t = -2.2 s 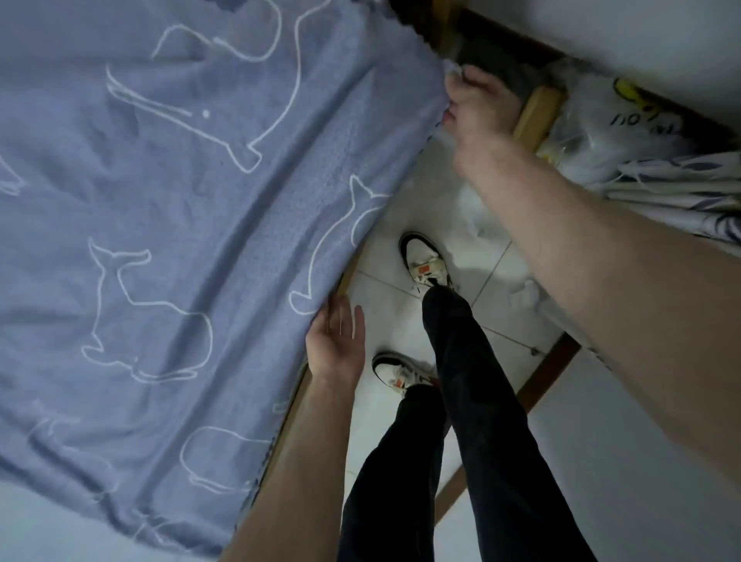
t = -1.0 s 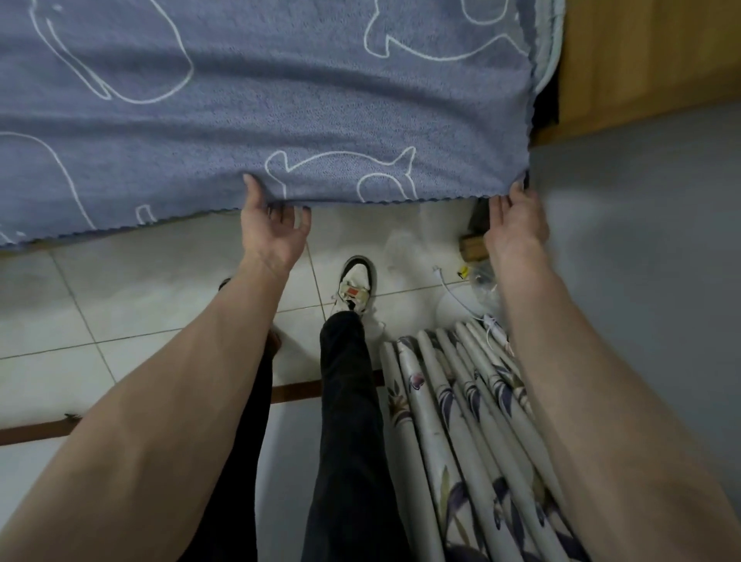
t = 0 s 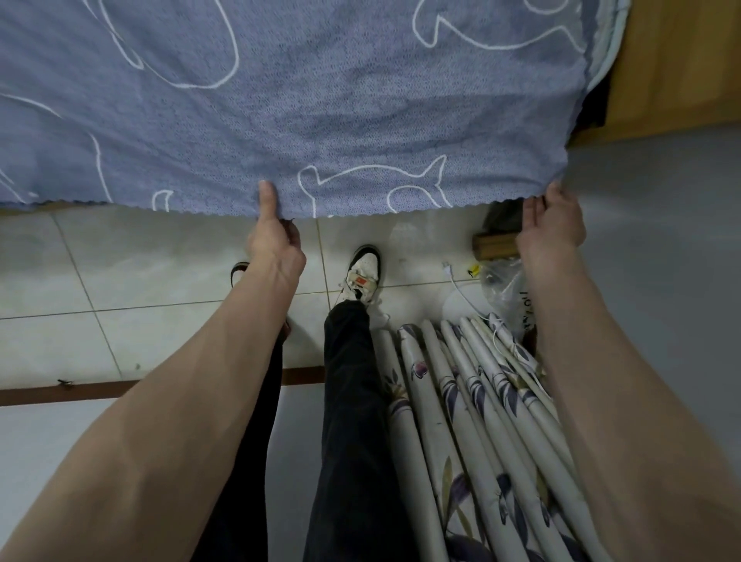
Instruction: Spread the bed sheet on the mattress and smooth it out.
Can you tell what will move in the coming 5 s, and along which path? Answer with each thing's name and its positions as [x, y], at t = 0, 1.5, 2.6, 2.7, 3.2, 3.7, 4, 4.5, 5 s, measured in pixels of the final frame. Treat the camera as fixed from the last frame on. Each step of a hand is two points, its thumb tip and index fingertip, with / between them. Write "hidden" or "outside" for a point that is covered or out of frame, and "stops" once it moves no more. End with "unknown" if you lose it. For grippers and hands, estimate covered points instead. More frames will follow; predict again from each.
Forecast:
blue-purple whale-print bed sheet: [295, 102] [283, 89] [114, 67] [115, 68] [50, 73] outside outside outside outside
left hand: [273, 179]/[280, 195] [270, 180]/[277, 197] [1, 177]/[61, 177] outside/[41, 184] outside outside outside outside outside
right hand: [546, 184]/[551, 186] [546, 186]/[567, 188] [285, 201]/[305, 206] [295, 198]/[302, 203] [162, 180]/[167, 190] [83, 182]/[109, 193] [65, 178]/[83, 188] [58, 208]/[81, 210] [61, 243]/[79, 240]

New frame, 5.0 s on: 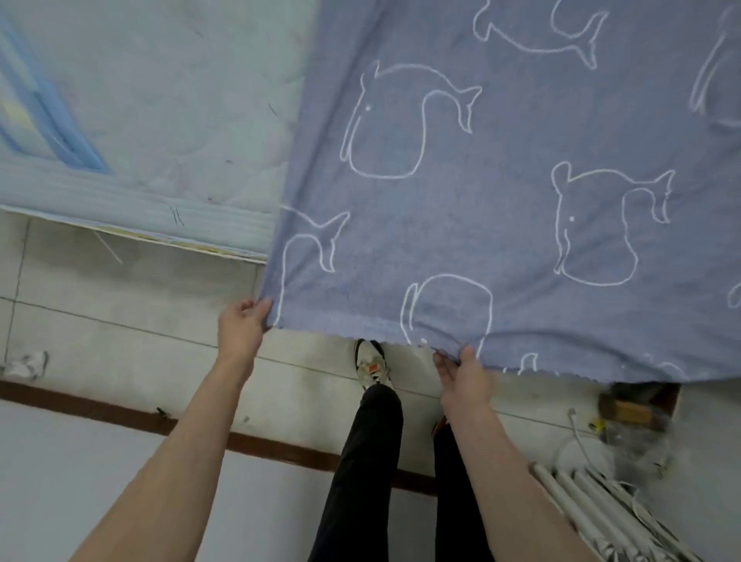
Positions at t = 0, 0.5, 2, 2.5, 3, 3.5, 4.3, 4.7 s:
blue-purple whale-print bed sheet: [515, 180] [613, 168] [556, 263] [539, 268] [517, 255] [491, 250] [465, 243] [456, 247]
left hand: [270, 301]/[271, 308] [256, 324]/[262, 327] [447, 345]/[469, 341] [375, 309]/[407, 303] [343, 320]/[354, 328] [315, 296]/[331, 287] [264, 287]/[300, 280] [257, 302]/[276, 299]
right hand: [464, 347]/[462, 344] [481, 370]/[472, 365] [528, 359]/[516, 354] [535, 364]/[529, 355] [526, 370]/[525, 357] [516, 376]/[510, 361] [509, 364]/[504, 352] [512, 366]/[508, 355]

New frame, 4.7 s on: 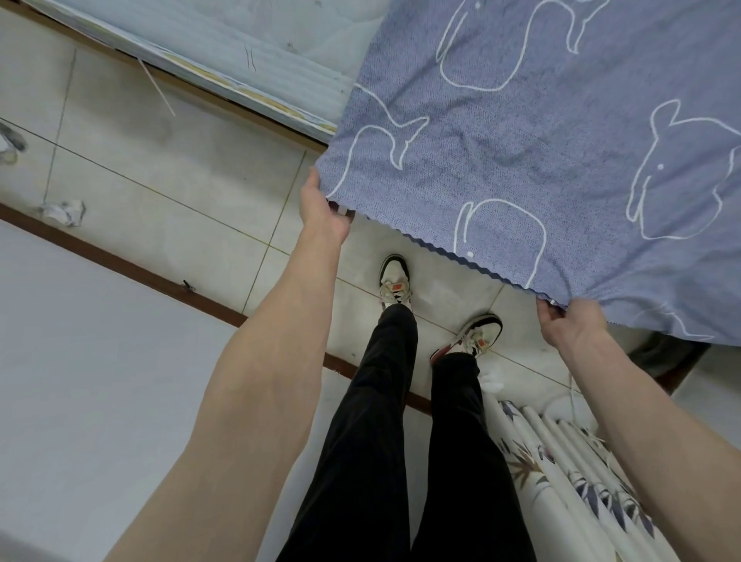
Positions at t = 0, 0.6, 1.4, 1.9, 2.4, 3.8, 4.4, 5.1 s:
blue-purple whale-print bed sheet: [556, 145] [539, 146] [541, 143] [544, 148] [581, 125] outside outside outside
left hand: [324, 165]/[340, 171] [282, 149]/[296, 159] [289, 147]/[284, 139] [252, 183]/[258, 164] [272, 161]/[281, 162] [126, 180]/[159, 135] [612, 332]/[606, 306] [600, 300]/[628, 291]
right hand: [568, 288]/[564, 279] [565, 286]/[563, 277] [565, 284]/[561, 276] [567, 287]/[567, 279] [567, 304]/[569, 295] [692, 432]/[726, 463] [657, 319]/[663, 321] [624, 306]/[633, 315]

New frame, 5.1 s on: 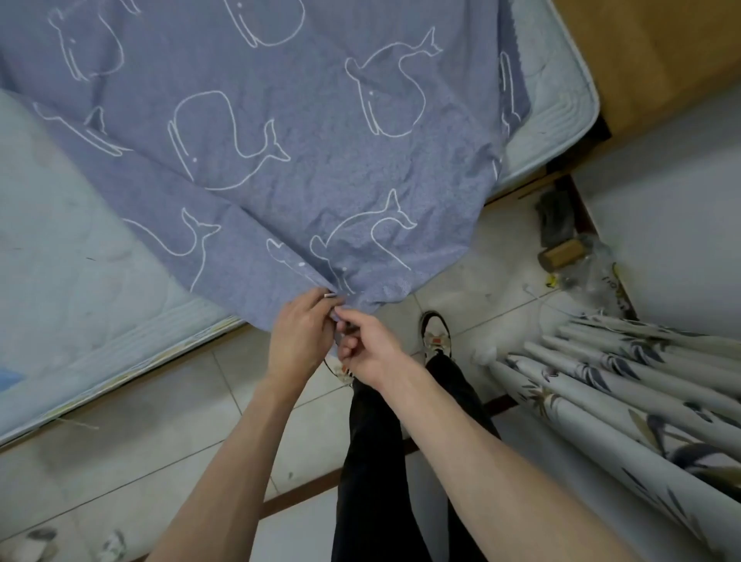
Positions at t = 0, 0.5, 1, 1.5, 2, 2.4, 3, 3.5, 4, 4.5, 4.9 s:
blue-purple whale-print bed sheet: [278, 133] [295, 104] [293, 114] [319, 126] [336, 121] [346, 115] [360, 116] [367, 119] [373, 127] [376, 139] [382, 148]
left hand: [329, 316]/[337, 296] [204, 128]/[219, 143] [253, 167]/[252, 180] [377, 225]/[358, 220] [381, 168]/[372, 181] [313, 99]/[305, 98] [440, 170]/[428, 198] [469, 206]/[452, 205] [470, 234]/[467, 233] [483, 234]/[483, 228] [482, 246]/[484, 227]
right hand: [333, 312]/[335, 315] [430, 223]/[431, 229] [403, 212]/[414, 226] [422, 186]/[424, 181] [458, 175]/[477, 165] [450, 172]/[468, 160] [492, 160]/[470, 183] [468, 204]/[465, 205] [489, 220]/[484, 227] [483, 240]/[478, 238] [483, 251]/[484, 233]

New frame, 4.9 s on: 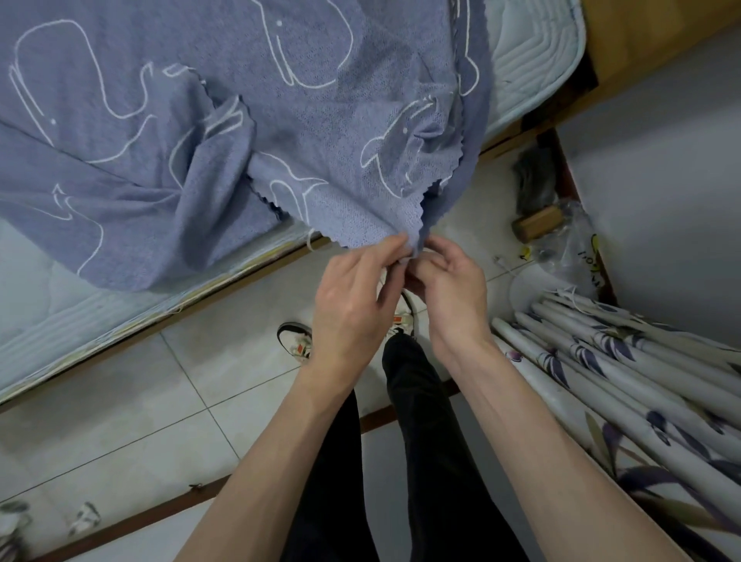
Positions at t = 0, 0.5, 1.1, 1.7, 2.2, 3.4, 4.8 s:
blue-purple whale-print bed sheet: [243, 116] [247, 131] [247, 134] [232, 123] [244, 131] [193, 65] hidden
left hand: [397, 257]/[396, 233] [379, 267]/[370, 231] [392, 275]/[391, 243] [389, 266]/[365, 221] [362, 225]/[363, 237] [215, 154]/[226, 169] unknown
right hand: [405, 258]/[410, 232] [398, 250]/[418, 223] [412, 256]/[424, 210] [403, 255]/[417, 216] [416, 303]/[410, 299] [390, 255]/[376, 246] [598, 213]/[515, 195]

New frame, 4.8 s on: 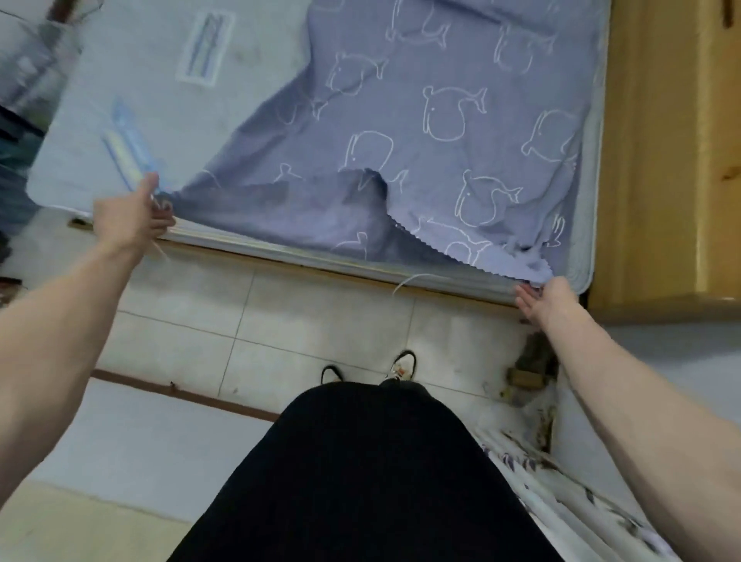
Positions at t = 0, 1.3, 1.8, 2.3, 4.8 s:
blue-purple whale-print bed sheet: [434, 133] hidden hidden [407, 24] [345, 186]

